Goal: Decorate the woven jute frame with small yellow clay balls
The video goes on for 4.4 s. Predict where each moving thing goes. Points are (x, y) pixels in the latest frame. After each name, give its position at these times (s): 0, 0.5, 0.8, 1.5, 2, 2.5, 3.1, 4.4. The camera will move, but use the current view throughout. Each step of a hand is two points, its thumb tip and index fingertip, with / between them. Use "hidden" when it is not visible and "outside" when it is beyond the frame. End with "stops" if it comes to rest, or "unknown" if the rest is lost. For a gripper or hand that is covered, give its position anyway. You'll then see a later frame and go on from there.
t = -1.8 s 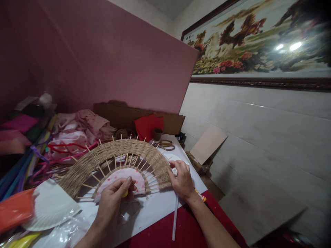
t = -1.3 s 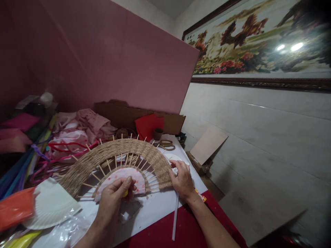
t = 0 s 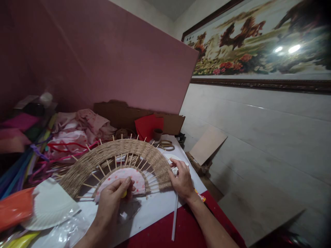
yellow clay lump: (124, 194) (124, 194) (124, 194) (134, 186) (136, 185) (139, 192) (139, 190) (144, 191)
left hand: (132, 178)/(134, 184) (132, 178)/(133, 184) (131, 178)/(132, 182) (140, 184)/(139, 177) (142, 185)/(144, 180) (145, 192)/(146, 190) (144, 189)/(146, 188) (146, 190)/(145, 185)
right hand: (171, 169)/(170, 160) (172, 169)/(170, 160) (173, 167)/(172, 160) (181, 164)/(182, 164) (181, 159)/(174, 172) (147, 194)/(147, 202) (155, 185)/(153, 190) (147, 194)/(145, 192)

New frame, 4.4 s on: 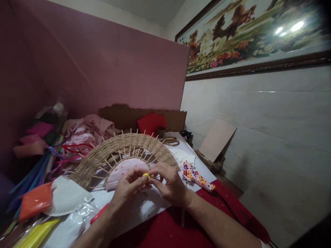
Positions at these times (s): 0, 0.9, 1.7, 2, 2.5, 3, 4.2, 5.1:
yellow clay lump: (146, 177) (145, 179) (145, 181) (144, 182) (131, 177) hidden (145, 183) (144, 178)
left hand: (148, 175)/(147, 172) (149, 179)/(147, 179) (149, 181)/(145, 181) (149, 182)/(143, 182) (142, 171)/(139, 172) (144, 175)/(146, 173) (146, 176)/(147, 170) (147, 177)/(147, 175)
right hand: (150, 179)/(148, 178) (151, 181)/(149, 182) (148, 185)/(147, 184) (148, 187)/(147, 187) (160, 165)/(158, 169) (158, 165)/(152, 167) (149, 184)/(146, 179) (149, 180)/(146, 179)

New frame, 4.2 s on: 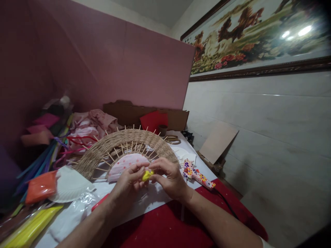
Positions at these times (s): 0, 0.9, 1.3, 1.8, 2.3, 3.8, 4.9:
yellow clay lump: (147, 176) (146, 171) (148, 171) (147, 171) (147, 165) (146, 170) (151, 174)
small yellow clay ball: hidden hidden hidden hidden hidden (162, 164) (170, 153)
left hand: (148, 169)/(149, 164) (150, 170)/(149, 168) (150, 170)/(150, 168) (149, 170)/(149, 169) (144, 164)/(141, 164) (147, 166)/(145, 168) (150, 171)/(151, 170)
right hand: (151, 177)/(148, 172) (151, 173)/(148, 171) (150, 174)/(150, 172) (150, 174)/(149, 176) (160, 162)/(160, 161) (162, 157)/(162, 160) (170, 148)/(168, 148)

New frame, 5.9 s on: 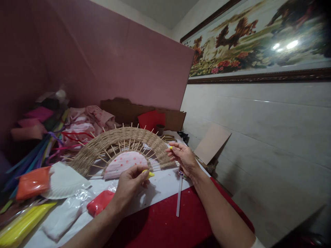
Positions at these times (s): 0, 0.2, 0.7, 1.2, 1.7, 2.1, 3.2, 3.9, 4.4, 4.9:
small yellow clay ball: (171, 147) (171, 149) (171, 148) (177, 144) hidden hidden (169, 160) stops
right hand: (171, 146)/(170, 145) (169, 150)/(171, 147) (170, 147)/(171, 146) (178, 141)/(178, 145) (174, 145)/(173, 148) (171, 151)/(171, 153) (170, 161)/(168, 160) (170, 159)/(171, 160) (174, 155)/(171, 156) (170, 159)/(173, 157)

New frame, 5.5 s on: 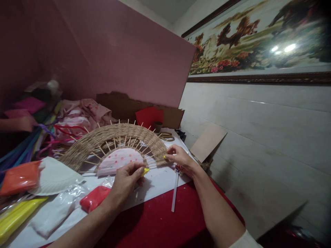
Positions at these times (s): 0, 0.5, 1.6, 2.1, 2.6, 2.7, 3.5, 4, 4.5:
left hand: (147, 168)/(147, 168) (147, 168)/(146, 167) (145, 166)/(148, 166) (158, 160)/(163, 154) (160, 162)/(165, 154) (160, 162)/(165, 154) (161, 163)/(166, 155) (158, 162)/(160, 160) (158, 163)/(161, 160)
right hand: (167, 156)/(168, 153) (166, 157)/(167, 152) (173, 143)/(170, 146) (177, 160)/(171, 155) (176, 163)/(168, 155) (175, 163)/(167, 155) (171, 159)/(169, 156) (166, 158)/(168, 156) (166, 154)/(168, 155)

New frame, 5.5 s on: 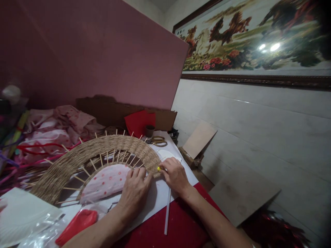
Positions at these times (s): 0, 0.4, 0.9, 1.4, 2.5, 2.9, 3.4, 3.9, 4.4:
yellow clay lump: hidden hidden (146, 162) (143, 165) (140, 166) (133, 156) (129, 159) (130, 161) (137, 160)
left hand: (149, 181)/(151, 177) (143, 178)/(151, 169) (144, 161)/(145, 160) (149, 164)/(146, 164) (145, 167)/(142, 168) (136, 153)/(135, 153) (140, 157)/(135, 157) (139, 160)/(135, 158) (145, 162)/(142, 156)
right hand: (161, 170)/(159, 168) (164, 162)/(162, 162) (153, 158)/(149, 156) (148, 167)/(146, 165) (146, 170)/(145, 172) (162, 159)/(157, 166) (171, 149)/(170, 150) (161, 154)/(160, 153) (150, 161)/(149, 156)

